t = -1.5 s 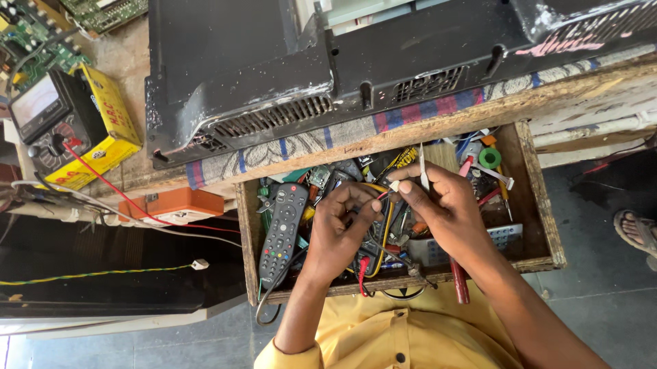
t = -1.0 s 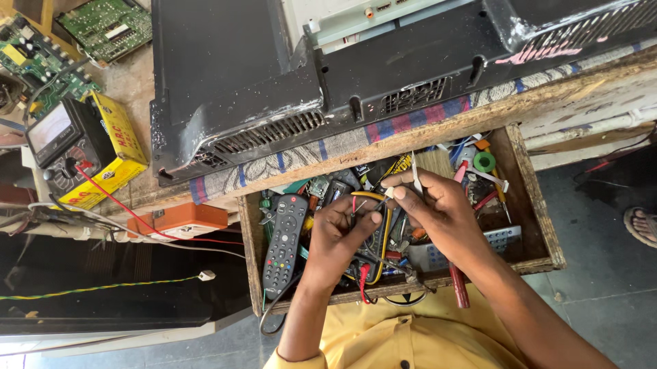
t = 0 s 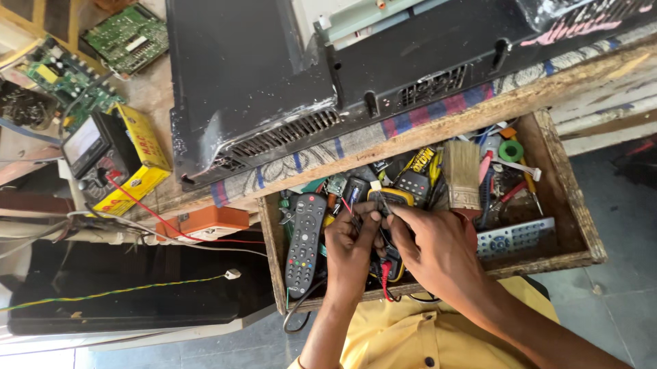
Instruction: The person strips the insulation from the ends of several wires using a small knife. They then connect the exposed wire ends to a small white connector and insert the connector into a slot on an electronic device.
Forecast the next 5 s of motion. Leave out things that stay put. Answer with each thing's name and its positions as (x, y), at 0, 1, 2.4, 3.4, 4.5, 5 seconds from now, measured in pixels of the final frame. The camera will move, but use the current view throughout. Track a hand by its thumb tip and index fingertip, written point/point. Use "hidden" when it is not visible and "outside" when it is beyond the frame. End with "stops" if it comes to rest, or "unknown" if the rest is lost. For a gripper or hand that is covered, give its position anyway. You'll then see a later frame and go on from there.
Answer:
right hand: (391, 225)/(388, 204) (392, 232)/(383, 208) (389, 238)/(382, 216) (388, 240)/(376, 215) (387, 232)/(382, 213) (395, 236)/(378, 217)

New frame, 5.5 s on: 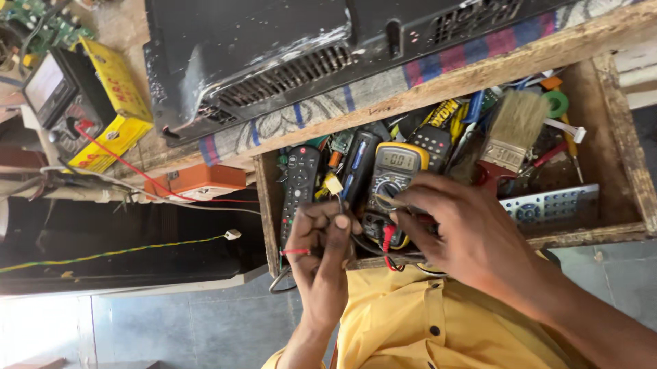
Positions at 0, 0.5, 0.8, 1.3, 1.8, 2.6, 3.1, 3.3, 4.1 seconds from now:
small metal knife: (402, 207) hidden hidden hidden (444, 168) (405, 187) (395, 185) (398, 186) (400, 191)
black and red wire with white connector: (341, 212) (350, 219) (350, 220) (351, 220) (360, 219) (371, 216) (370, 220) (371, 225) (383, 236)
left hand: (342, 221)/(339, 213) (350, 227)/(349, 222) (349, 227)/(350, 220) (350, 226)/(350, 218) (358, 226)/(360, 216) (371, 221)/(374, 219) (369, 221)/(379, 226) (366, 227)/(377, 228) (380, 238)/(396, 225)
right hand: (403, 223)/(402, 203) (382, 198)/(393, 177) (376, 201)/(379, 160) (384, 207)/(384, 160) (430, 176)/(424, 165) (382, 209)/(381, 206) (380, 212)/(375, 211) (385, 216)/(376, 213) (394, 213)/(383, 216)

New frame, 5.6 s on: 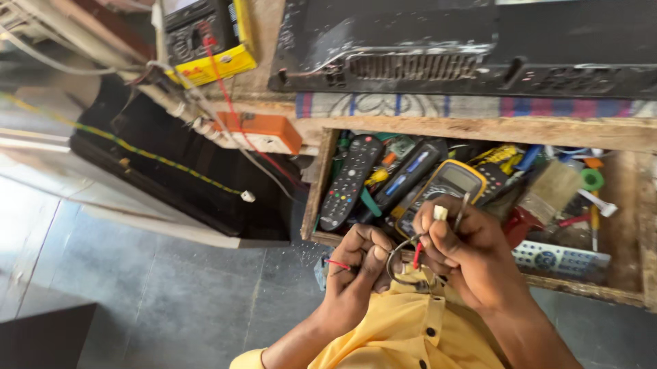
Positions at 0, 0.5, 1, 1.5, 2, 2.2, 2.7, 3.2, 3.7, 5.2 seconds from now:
small metal knife: (460, 215) (469, 222) (401, 200) (335, 194) (312, 250) (309, 248) (312, 248) (327, 252) (326, 252) (319, 214)
black and red wire with white connector: (401, 246) (381, 231) (340, 231) (310, 230) (309, 233) (309, 233) (308, 233) (315, 236) (316, 232) (319, 227)
left hand: (381, 247)/(385, 249) (354, 228)/(359, 234) (317, 248)/(322, 246) (299, 238)/(298, 236) (302, 240)/(299, 239) (303, 241)/(299, 240) (304, 243)/(300, 239) (310, 242)/(305, 242) (309, 236)/(309, 239) (323, 234)/(328, 233)
right hand: (438, 225)/(427, 227) (434, 228)/(433, 222) (373, 216)/(374, 211) (336, 214)/(332, 182) (318, 272)/(312, 253) (317, 270)/(311, 248) (317, 275)/(311, 250) (330, 279)/(332, 270) (332, 275)/(335, 274) (337, 245)/(322, 227)

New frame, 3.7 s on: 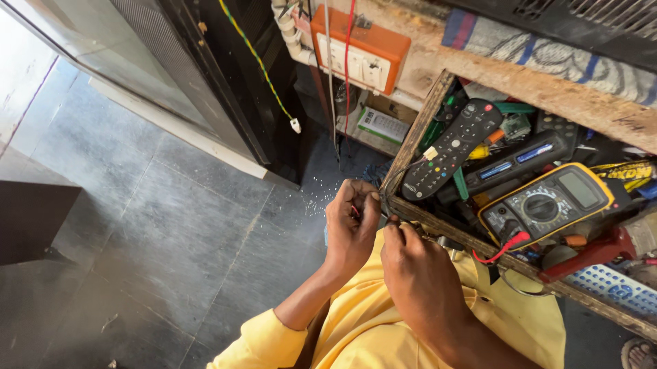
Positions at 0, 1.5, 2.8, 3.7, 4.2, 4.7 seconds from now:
small metal knife: (388, 216) (456, 174) outside (410, 172) (402, 176) (409, 185)
black and red wire with white connector: (383, 192) (421, 189) (393, 182) (403, 220) (394, 213) (389, 204)
left hand: (373, 194)/(372, 196) (427, 198)/(428, 198) (402, 194)/(390, 177) (400, 237)/(394, 229) (400, 215)/(398, 216) (384, 209)/(390, 211)
right hand: (390, 242)/(393, 242) (458, 217)/(464, 192) outside (421, 204)/(406, 187) (406, 204)/(397, 183) (402, 206)/(393, 182)

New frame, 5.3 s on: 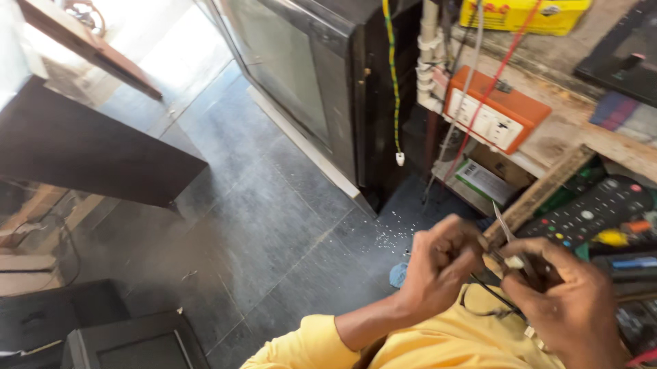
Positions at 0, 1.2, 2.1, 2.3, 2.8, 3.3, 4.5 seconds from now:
small metal knife: (513, 243) (534, 226) (510, 267) (505, 263) (502, 264) (502, 262) (498, 260)
black and red wire with white connector: (491, 258) (496, 247) (484, 250) stops
left hand: (478, 243)/(481, 247) (490, 259)/(483, 262) (482, 253)/(476, 264) (483, 254)/(478, 265) (484, 253)/(471, 269) (478, 247)/(472, 262) (478, 250)/(468, 267)
right hand: (509, 276)/(510, 254) (511, 247)/(514, 226) (521, 293)/(521, 267) (512, 292)/(514, 263) (512, 291)/(513, 263) (515, 291)/(513, 264) (509, 296)/(503, 260)

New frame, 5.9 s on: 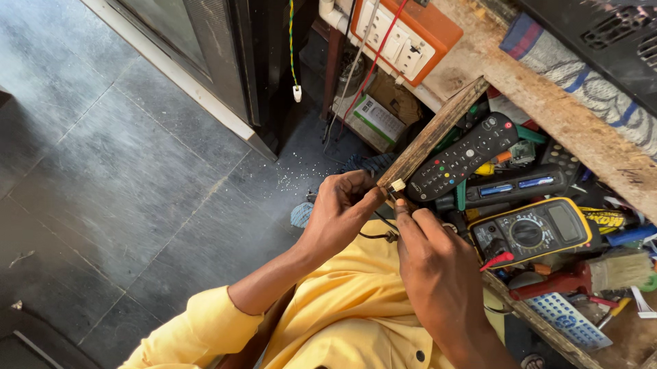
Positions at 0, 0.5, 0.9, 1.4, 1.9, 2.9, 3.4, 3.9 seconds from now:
small metal knife: (397, 200) (397, 194) (398, 192) (394, 192) (396, 196) (397, 201) (394, 197) (441, 191)
right hand: (404, 235)/(400, 205) (405, 228)/(400, 205) (407, 221)/(401, 197) (404, 231)/(397, 207) (403, 236)/(398, 215) (410, 235)/(400, 209) (405, 221)/(399, 204) (411, 191)/(432, 169)

